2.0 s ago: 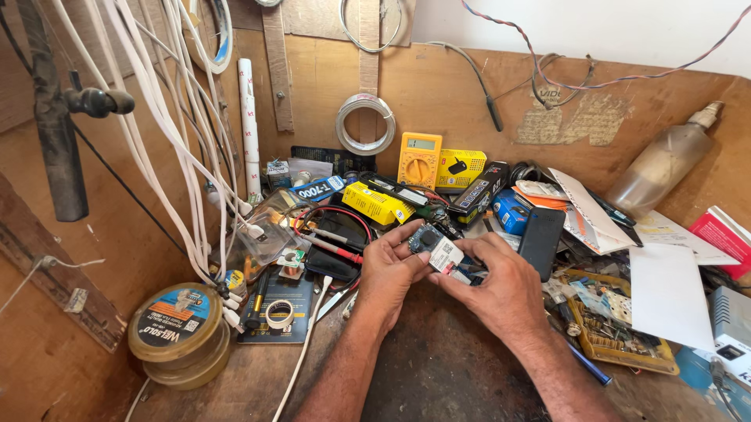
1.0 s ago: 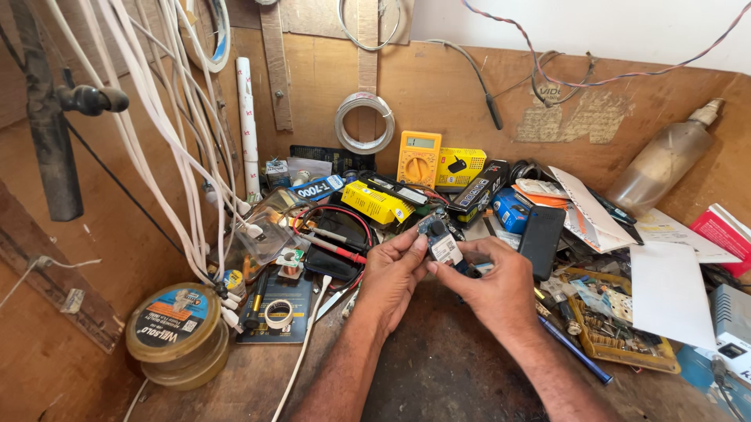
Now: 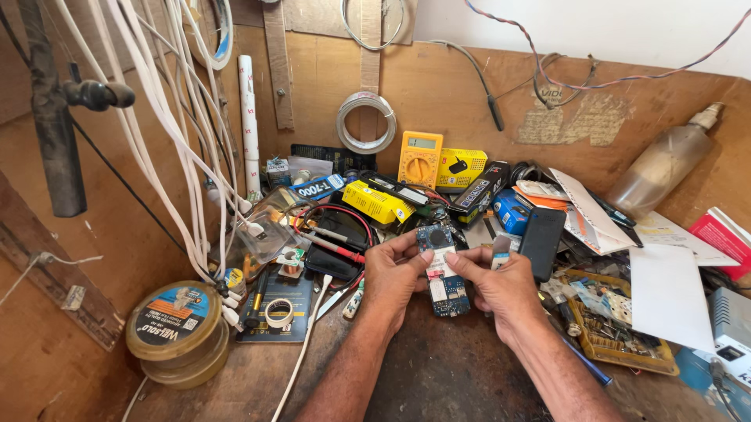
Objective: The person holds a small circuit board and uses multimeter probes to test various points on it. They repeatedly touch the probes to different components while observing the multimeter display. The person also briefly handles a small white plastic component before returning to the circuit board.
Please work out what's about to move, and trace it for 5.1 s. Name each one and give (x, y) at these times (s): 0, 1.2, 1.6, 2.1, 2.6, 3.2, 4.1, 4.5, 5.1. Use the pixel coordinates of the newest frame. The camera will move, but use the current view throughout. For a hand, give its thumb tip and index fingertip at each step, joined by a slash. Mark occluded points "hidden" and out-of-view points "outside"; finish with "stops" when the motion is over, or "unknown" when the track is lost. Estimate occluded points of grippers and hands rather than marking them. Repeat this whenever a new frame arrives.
small blue circuit board with white label: (442, 270) (414, 240) (428, 292) (416, 292) (404, 292) (401, 304) (410, 297) stops
red multimeter probe: (338, 250) (338, 250) (338, 250) (338, 250) (350, 249) (363, 249) (415, 254) (439, 215) (412, 241)
black multimeter probe: (338, 238) (338, 238) (338, 238) (338, 238) hidden hidden hidden (439, 218) (395, 231)
flat white tool with blue end: (501, 251) (522, 243) (483, 267) (454, 264) (456, 267) (498, 298) stops
left hand: (432, 251)/(431, 230) (404, 231)/(395, 211) (423, 266)/(409, 238) (412, 261)/(407, 268) (346, 251)/(348, 234) (329, 244)/(333, 245) (380, 260)/(392, 238) (406, 276)/(437, 242) (407, 244)/(407, 244)
right hand: (452, 258)/(455, 263) (484, 236)/(483, 245) (454, 255)/(462, 250) (446, 270)/(453, 245) (450, 277)/(454, 239) (387, 324)/(392, 275) (445, 246)/(448, 253) (416, 268)/(413, 272) (411, 269)/(412, 267)

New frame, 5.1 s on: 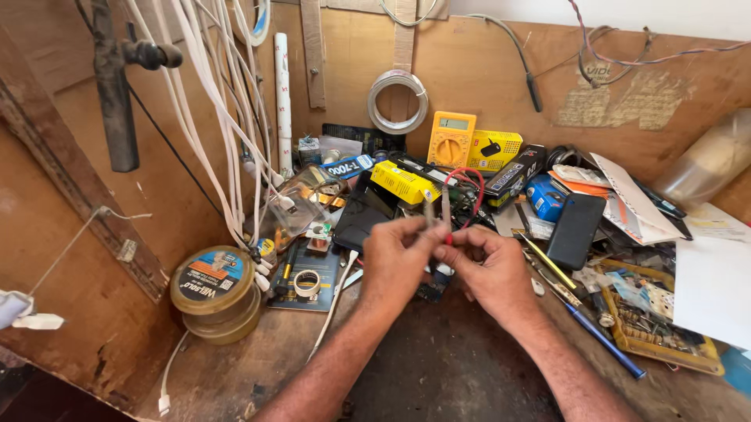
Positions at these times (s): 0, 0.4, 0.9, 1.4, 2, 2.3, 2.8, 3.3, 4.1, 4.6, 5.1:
red multimeter probe: (447, 219) (450, 223) (417, 212) (356, 204) (446, 255) (351, 200) (419, 230) (403, 226) (397, 230) (400, 232) (406, 233)
black multimeter probe: (428, 212) (370, 194) (450, 221) (488, 245) (405, 98) (478, 201) (485, 241) (491, 238) (488, 242) stops
left hand: (440, 226)/(439, 226) (375, 197)/(387, 212) (434, 211)/(432, 229) (313, 167)/(339, 176) (472, 250)/(477, 231) (377, 204)/(367, 193) (425, 249)/(419, 243) (421, 231)/(419, 243) (410, 243)/(408, 232) (411, 246)/(404, 234) (419, 244)/(410, 232)
right hand: (442, 251)/(442, 250) (453, 244)/(462, 245) (468, 238)/(449, 232) (514, 215)/(503, 222) (414, 139)/(409, 141) (472, 196)/(469, 215) (472, 244)/(478, 257) (484, 232)/(483, 244) (472, 258)/(469, 250) (464, 266)/(465, 259) (466, 265)/(466, 260)

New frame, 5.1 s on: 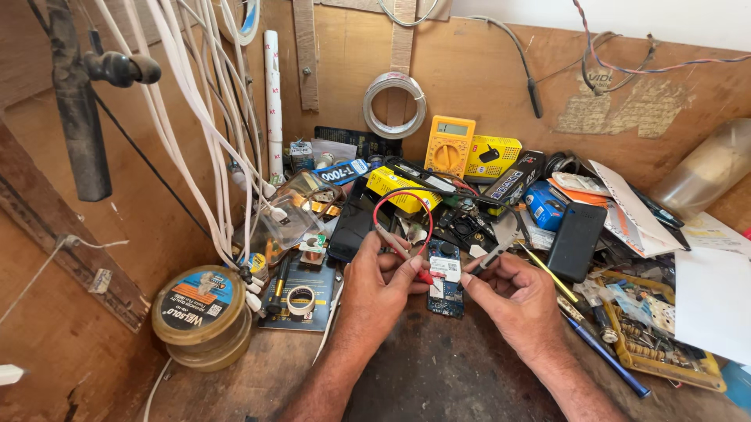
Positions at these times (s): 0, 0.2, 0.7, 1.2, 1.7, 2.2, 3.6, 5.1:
right hand: (466, 280)/(466, 274) (466, 280)/(467, 276) (466, 281)/(468, 274) (467, 282)/(468, 275) (460, 285)/(460, 274) (458, 287)/(458, 277) stops

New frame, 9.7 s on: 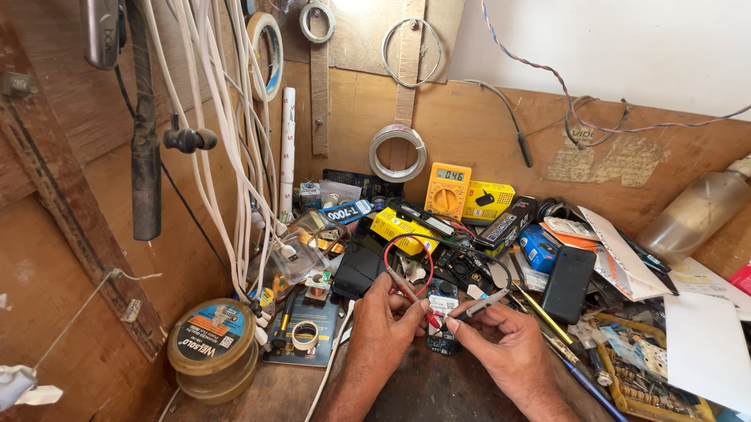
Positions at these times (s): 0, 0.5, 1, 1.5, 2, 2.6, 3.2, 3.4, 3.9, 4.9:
red multimeter probe: (413, 298) (413, 298) (411, 297) (400, 287) (417, 289) (408, 287) (415, 296) stops
black multimeter probe: (479, 306) (476, 308) (485, 297) (492, 287) (463, 276) (498, 296) (493, 299) (492, 300) (494, 300) (491, 306)
left hand: (427, 303)/(413, 293) (425, 303)/(413, 293) (424, 302)/(412, 294) (409, 285)/(403, 281) (431, 296)/(422, 281) (421, 301)/(412, 285) (429, 305)/(418, 292) stops
right hand: (454, 327)/(452, 315) (453, 327)/(451, 315) (465, 315)/(465, 308) (473, 307)/(475, 305) (463, 311)/(465, 296) (473, 312)/(472, 303) (466, 317)/(468, 312) (467, 318)/(468, 311) (469, 316)/(469, 311) (466, 326)/(467, 319)

